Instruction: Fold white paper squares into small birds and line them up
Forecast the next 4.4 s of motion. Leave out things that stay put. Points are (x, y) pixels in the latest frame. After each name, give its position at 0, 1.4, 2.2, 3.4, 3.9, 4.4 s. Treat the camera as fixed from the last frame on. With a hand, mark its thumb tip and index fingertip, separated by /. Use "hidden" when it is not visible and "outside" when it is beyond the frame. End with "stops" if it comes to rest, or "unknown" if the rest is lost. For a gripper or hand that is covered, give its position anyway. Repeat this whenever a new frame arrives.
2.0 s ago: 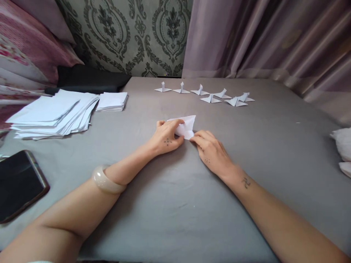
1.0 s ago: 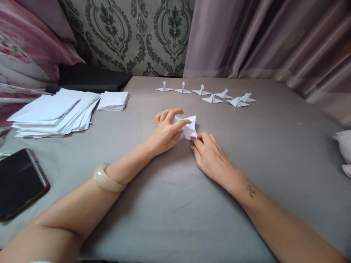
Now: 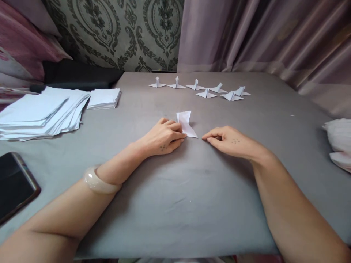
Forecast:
left hand: (183, 139)/(186, 139) (179, 139)/(176, 141) (183, 134)/(178, 137) (184, 131)/(182, 125) (181, 139)/(188, 141) (180, 138)/(189, 139)
right hand: (210, 140)/(202, 143) (198, 137)/(194, 142) (197, 136)/(193, 137) (195, 142)/(183, 142) (212, 143)/(199, 145) (196, 135)/(196, 135)

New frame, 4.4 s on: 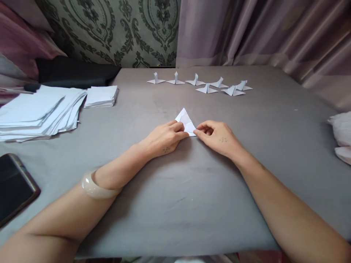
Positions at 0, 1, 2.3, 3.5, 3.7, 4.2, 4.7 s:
white paper being folded: (185, 123) (184, 121) (186, 120) (187, 118) (185, 121) (196, 124) (191, 125)
left hand: (180, 136)/(189, 137) (181, 134)/(179, 136) (183, 130)/(183, 132) (176, 126)/(186, 119) (172, 124)/(185, 112) (189, 129)/(189, 125) (182, 117)/(182, 121)
right hand: (197, 132)/(197, 132) (194, 134)/(194, 136) (196, 138)/(187, 141) (196, 125)/(196, 124) (196, 126)/(194, 122) (208, 121)/(206, 120) (213, 108)/(207, 115)

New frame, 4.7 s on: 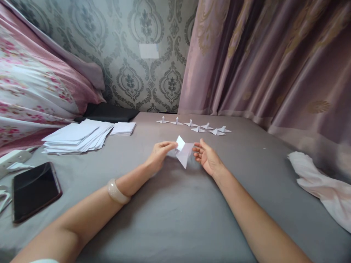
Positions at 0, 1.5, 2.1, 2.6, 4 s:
right hand: (198, 140)/(195, 145) (183, 154)/(181, 144) (186, 151)/(183, 146) (187, 151)/(185, 146) (195, 141)/(193, 147)

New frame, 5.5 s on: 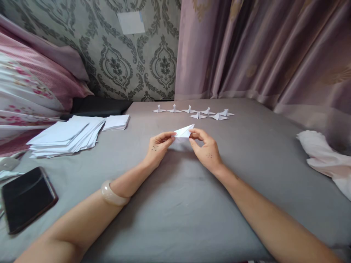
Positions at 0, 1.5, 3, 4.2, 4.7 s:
white paper being folded: (184, 132) (181, 145) (183, 142) (182, 145) (180, 144)
left hand: (177, 138)/(177, 135) (181, 141)/(177, 144) (186, 147)/(184, 146) (178, 134)/(182, 148) (179, 145)/(180, 147)
right hand: (191, 140)/(189, 131) (186, 140)/(184, 143) (184, 140)/(184, 140) (183, 144)/(184, 146) (183, 146)/(183, 146)

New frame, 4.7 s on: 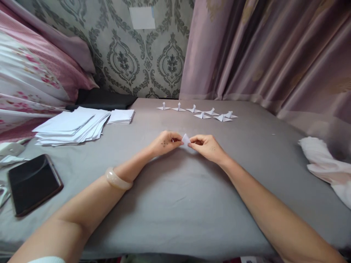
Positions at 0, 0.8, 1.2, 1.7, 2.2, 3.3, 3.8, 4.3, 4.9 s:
white paper being folded: (185, 141) (185, 142) (185, 141) (185, 140) (184, 140) (185, 140) (185, 141) (191, 136) (188, 132)
left hand: (184, 142)/(185, 144) (183, 142)/(184, 141) (181, 137)/(181, 140) (181, 138)/(180, 141) (181, 138)/(181, 138) (178, 137)/(180, 140) (182, 140)/(181, 141) (189, 133)/(186, 129) (186, 132)/(186, 134)
right hand: (188, 143)/(187, 143) (191, 143)/(187, 141) (189, 137)/(188, 141) (188, 137)/(189, 141) (188, 138)/(189, 139) (195, 142)/(186, 142) (196, 141)/(188, 141) (189, 133)/(188, 134) (190, 133)/(190, 133)

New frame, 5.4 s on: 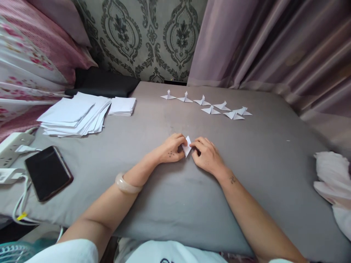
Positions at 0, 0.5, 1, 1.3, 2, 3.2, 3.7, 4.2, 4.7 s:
left hand: (181, 151)/(187, 148) (183, 144)/(184, 145) (183, 143)/(182, 145) (182, 143)/(182, 145) (183, 143)/(181, 144) (179, 155)/(184, 153) (176, 141)/(182, 142) (186, 144)/(186, 146) (187, 145)/(185, 143)
right hand: (196, 149)/(189, 147) (193, 145)/(191, 147) (192, 144)/(192, 148) (192, 144)/(192, 148) (192, 144)/(191, 147) (193, 150)/(185, 146) (196, 151)/(186, 146) (196, 152)/(186, 148) (197, 144)/(191, 143)

